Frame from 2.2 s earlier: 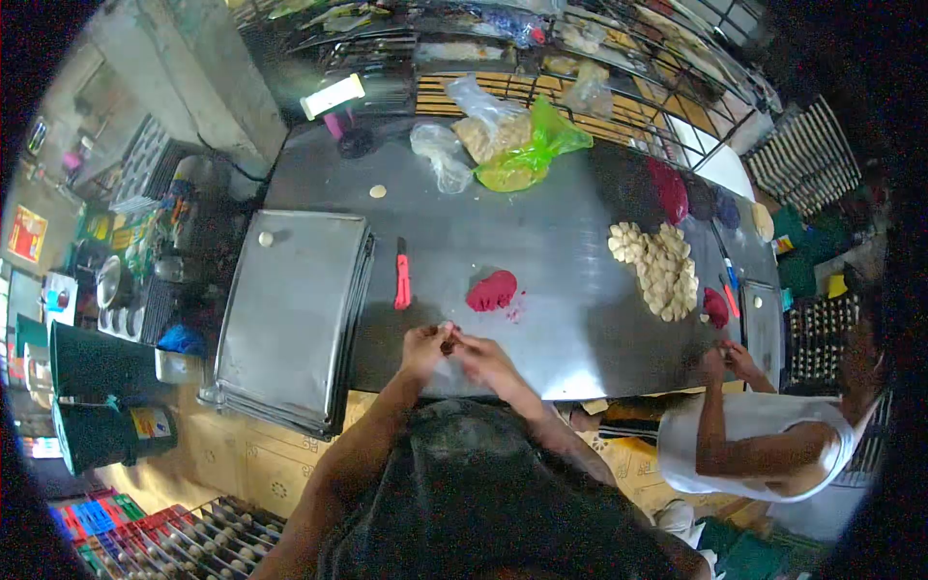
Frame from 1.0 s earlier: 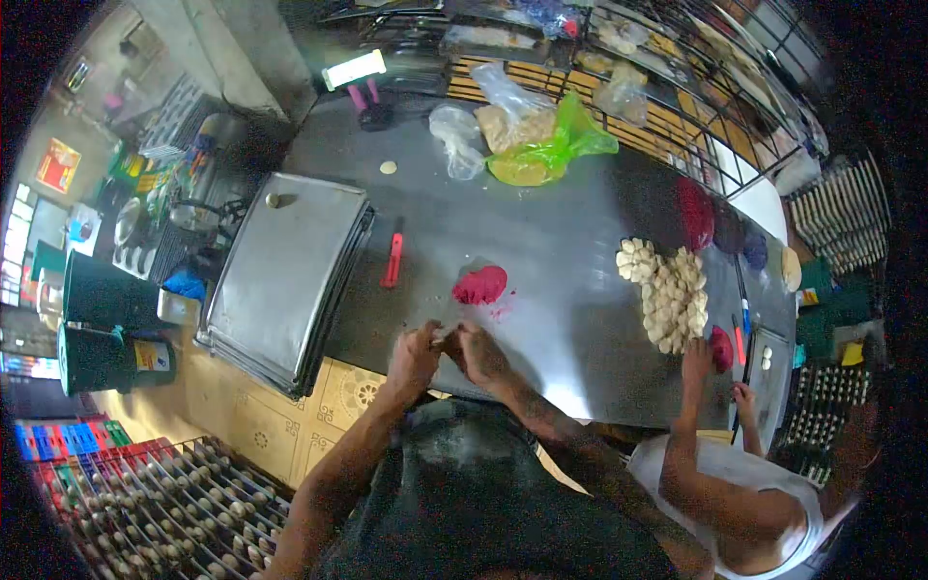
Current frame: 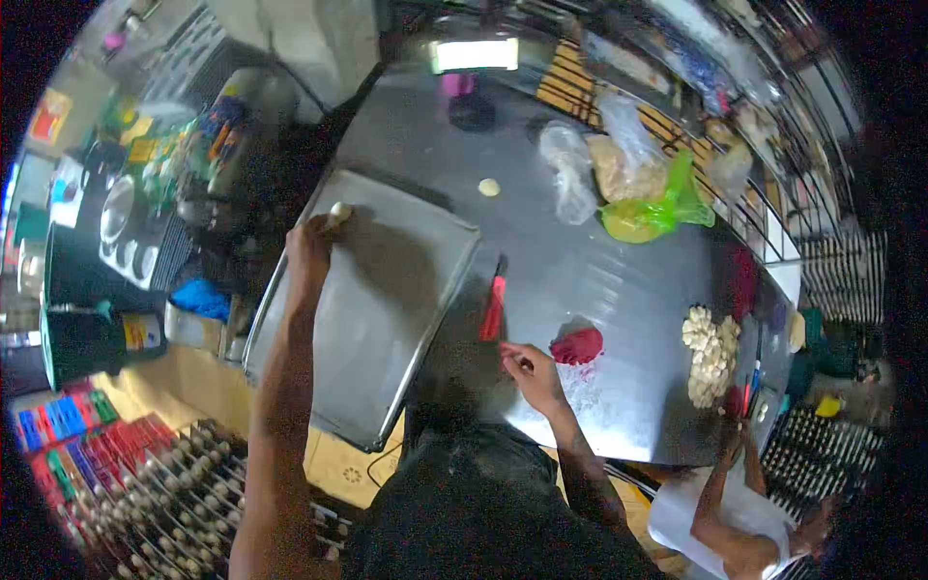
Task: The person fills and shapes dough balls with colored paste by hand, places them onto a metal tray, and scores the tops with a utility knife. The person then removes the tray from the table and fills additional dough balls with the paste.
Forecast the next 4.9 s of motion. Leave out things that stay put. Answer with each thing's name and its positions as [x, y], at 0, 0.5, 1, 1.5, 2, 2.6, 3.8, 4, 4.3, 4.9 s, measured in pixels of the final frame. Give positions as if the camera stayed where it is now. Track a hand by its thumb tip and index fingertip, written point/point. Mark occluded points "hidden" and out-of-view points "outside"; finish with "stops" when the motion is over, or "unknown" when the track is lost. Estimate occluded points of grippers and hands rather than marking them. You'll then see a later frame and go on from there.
white dough ball: hidden hidden [686, 333] [489, 392] [506, 388] [534, 394] [536, 397] [516, 374] [452, 333] [363, 216]
left hand: [328, 230]/[325, 217] [467, 407]/[464, 391] [541, 422]/[539, 408] [500, 402]/[502, 396] [520, 402]/[516, 396] [534, 404]/[535, 400] [548, 415]/[551, 399] [525, 391]/[520, 372] [452, 337]/[452, 326] [365, 228]/[365, 211]
right hand: [507, 360]/[504, 343] [654, 363]/[660, 352] [689, 342]/[690, 340] [601, 365]/[608, 350] [588, 379]/[586, 375] [564, 412]/[559, 399] [548, 407]/[544, 400] [542, 386]/[536, 379] [470, 337]/[461, 326] [547, 379]/[546, 358]

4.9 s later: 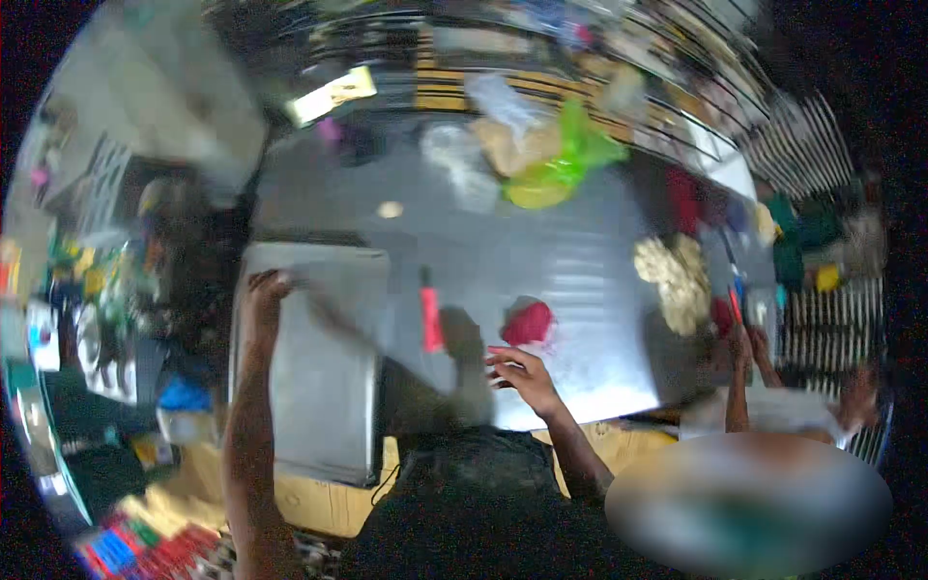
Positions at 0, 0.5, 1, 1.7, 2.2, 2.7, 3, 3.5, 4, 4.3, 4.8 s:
white dough ball: hidden hidden [529, 383] [445, 407] [483, 399] [483, 380] [487, 386] [527, 383] [501, 374] [429, 363] [268, 298]
left hand: [283, 288]/[279, 274] [451, 424]/[445, 409] [531, 388]/[529, 374] [459, 415]/[453, 409] [497, 405]/[493, 401] [482, 390]/[483, 388] [491, 399]/[485, 390] [525, 399]/[525, 394] [507, 392]/[499, 377] [426, 370]/[419, 355] [269, 302]/[263, 290]
right hand: [495, 367]/[488, 347] [647, 285]/[650, 277] [553, 381]/[550, 377] [553, 337]/[554, 326] [549, 369]/[545, 362] [501, 399]/[497, 383] [494, 395]/[491, 383] [547, 390]/[539, 378] [511, 383]/[505, 371] [443, 364]/[435, 355] [420, 365]/[410, 347]

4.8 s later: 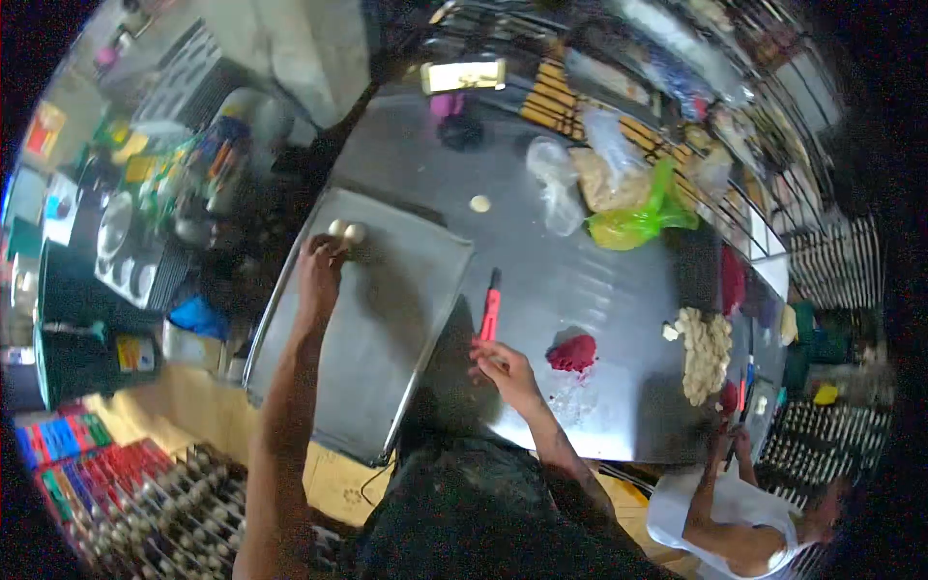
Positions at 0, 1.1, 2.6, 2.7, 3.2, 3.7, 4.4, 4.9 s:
white dough ball: hidden [570, 416] [561, 402] [553, 396] [518, 405] [555, 414] [521, 391] [377, 239]
left hand: [346, 252]/[343, 239] [569, 420]/[564, 409] [556, 409]/[554, 406] [551, 399]/[549, 398] [514, 412]/[513, 404] [552, 418]/[552, 413] [519, 395]/[511, 378] [377, 253]/[378, 242]
right hand: [481, 362]/[475, 342] [592, 409]/[591, 397] [573, 410]/[574, 401] [561, 416]/[562, 406] [523, 411]/[524, 398] [561, 422]/[560, 408] [531, 393]/[528, 385] [490, 362]/[487, 342]

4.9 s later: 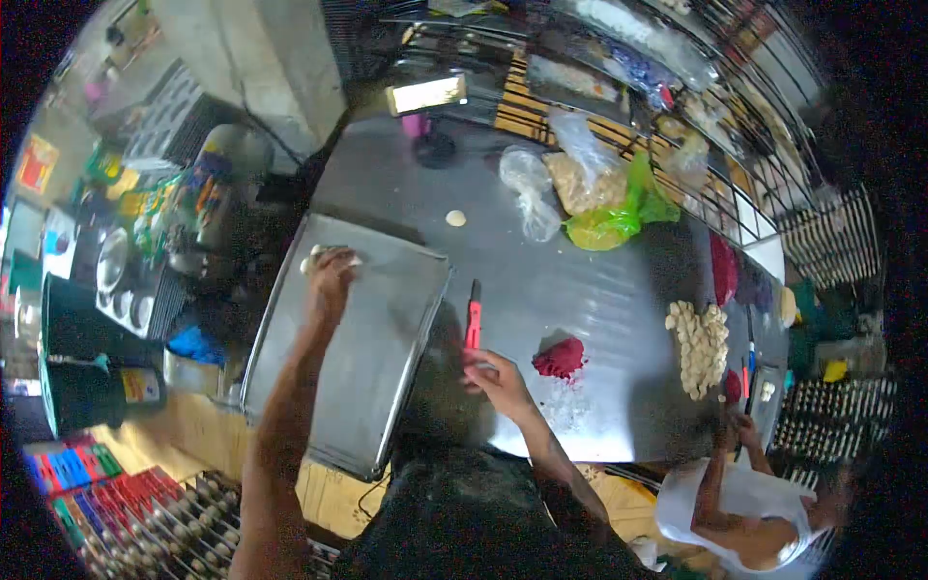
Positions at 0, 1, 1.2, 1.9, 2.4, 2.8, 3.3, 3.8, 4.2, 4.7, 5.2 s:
white dough ball: hidden hidden hidden [568, 392] [484, 400] [482, 450] [476, 413] [533, 408] [529, 410] [500, 408] [541, 421]
left hand: [354, 274]/[354, 264] [478, 453]/[474, 444] [484, 447]/[480, 438] [522, 404]/[522, 390] [490, 406]/[488, 398] [493, 453]/[485, 447] [485, 421]/[479, 415] [540, 426]/[536, 412] [529, 412]/[529, 414] [499, 411]/[499, 406] [540, 426]/[543, 415]
right hand: [470, 372]/[465, 352] [680, 337]/[695, 319] [690, 346]/[697, 328] [580, 391]/[588, 376] [585, 361]/[588, 346] [583, 375]/[590, 356] [574, 376]/[579, 370] [545, 412]/[549, 399] [545, 422]/[540, 410] [509, 419]/[513, 402] [547, 426]/[551, 414]

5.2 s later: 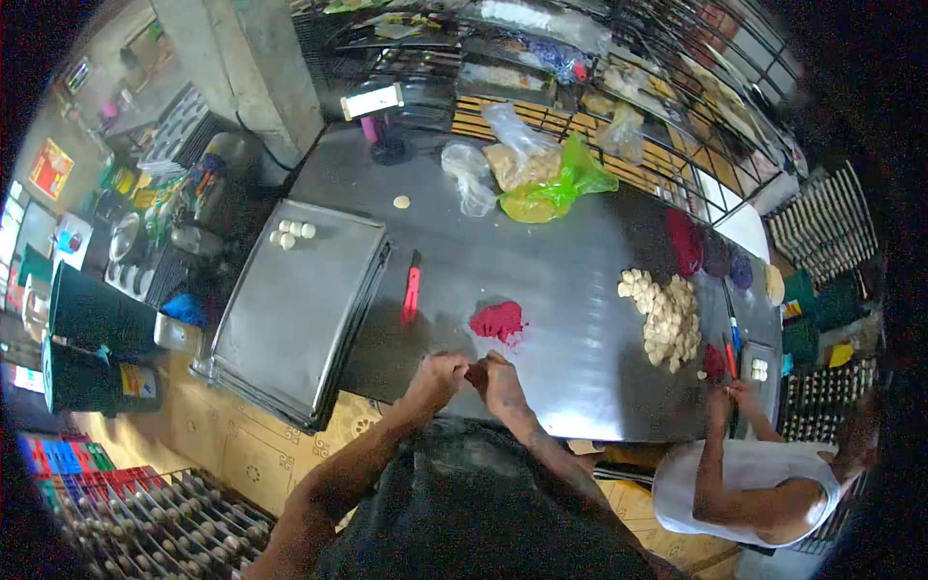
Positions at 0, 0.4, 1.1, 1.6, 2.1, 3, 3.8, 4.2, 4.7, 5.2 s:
white dough ball: [470, 371] [445, 353] [298, 240] stops
white dough ball: hidden hidden hidden hidden hidden [405, 354] [411, 418] [412, 393] [436, 358] [462, 359]
left hand: [463, 371]/[466, 360] [431, 344]/[431, 339] [294, 237]/[293, 227] [343, 334]/[335, 320] [389, 398]/[387, 393] [400, 349]/[406, 346] [420, 418]/[416, 416] [416, 396]/[414, 393] [431, 347]/[435, 354] [453, 357]/[458, 359]
right hand: [472, 371]/[475, 359] [459, 348]/[454, 344] [419, 333]/[418, 319] [600, 296]/[608, 283] [621, 292]/[624, 279] [522, 315]/[521, 300] [526, 325]/[526, 315] [519, 330]/[523, 322] [470, 352]/[473, 344] [476, 363]/[473, 356]

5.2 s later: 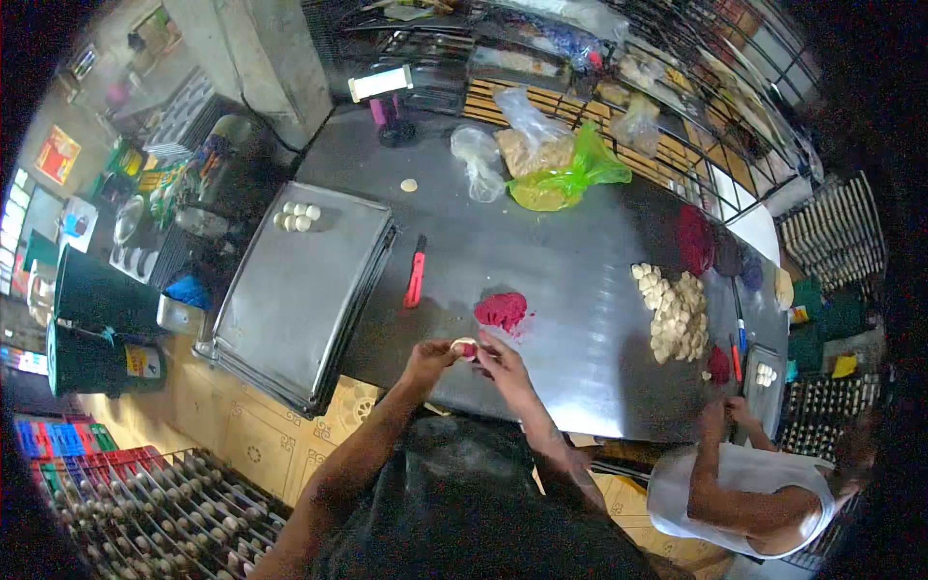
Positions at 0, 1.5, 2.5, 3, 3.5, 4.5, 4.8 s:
white dough ball: [464, 348] [425, 334] [332, 218] stops
white dough ball: hidden hidden hidden [594, 304] [396, 331] [466, 368] [423, 339]
left hand: [455, 345]/[460, 348] [419, 327]/[418, 315] [338, 259]/[336, 243] [439, 351]/[443, 341] [400, 332]/[403, 334] [461, 358]/[462, 368] [426, 339]/[429, 344]
right hand: [478, 353]/[475, 345] [437, 332]/[433, 324] [592, 313]/[598, 306] [591, 311]/[591, 309] [522, 303]/[525, 290] [487, 356]/[489, 346] [440, 361]/[439, 354]

